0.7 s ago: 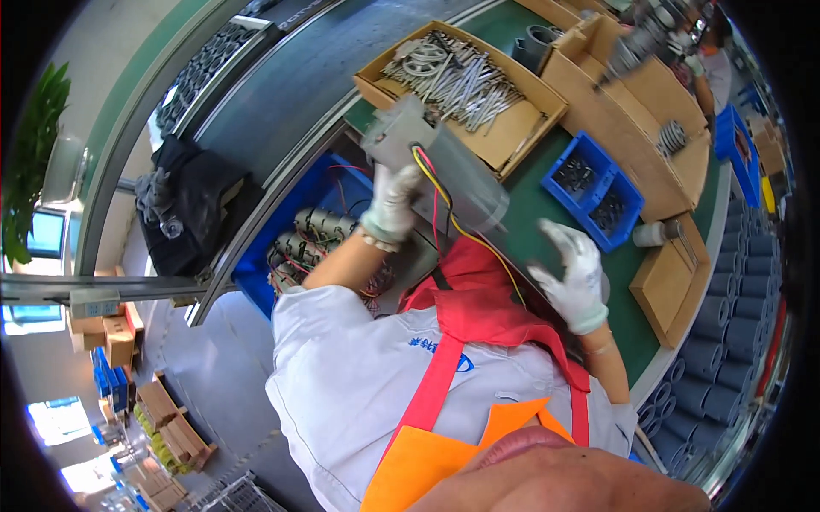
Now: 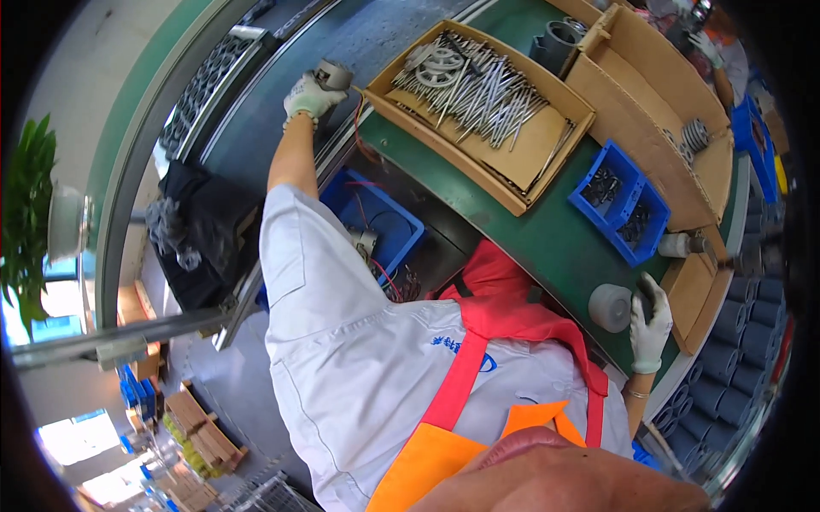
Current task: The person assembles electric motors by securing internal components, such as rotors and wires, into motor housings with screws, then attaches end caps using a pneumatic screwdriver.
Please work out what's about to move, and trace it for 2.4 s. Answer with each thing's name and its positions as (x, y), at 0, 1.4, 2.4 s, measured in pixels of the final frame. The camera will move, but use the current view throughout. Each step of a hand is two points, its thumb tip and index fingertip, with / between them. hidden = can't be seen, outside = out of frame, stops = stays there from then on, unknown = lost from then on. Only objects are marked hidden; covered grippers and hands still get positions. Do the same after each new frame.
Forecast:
gray assembled motor with wires: (329, 84) (318, 64) (318, 64)
left hand: (344, 96)/(313, 78) (296, 133)/(274, 137) (600, 334)/(625, 299)
right hand: (640, 297)/(646, 277) (605, 336)/(616, 321) (698, 327)/(701, 319)

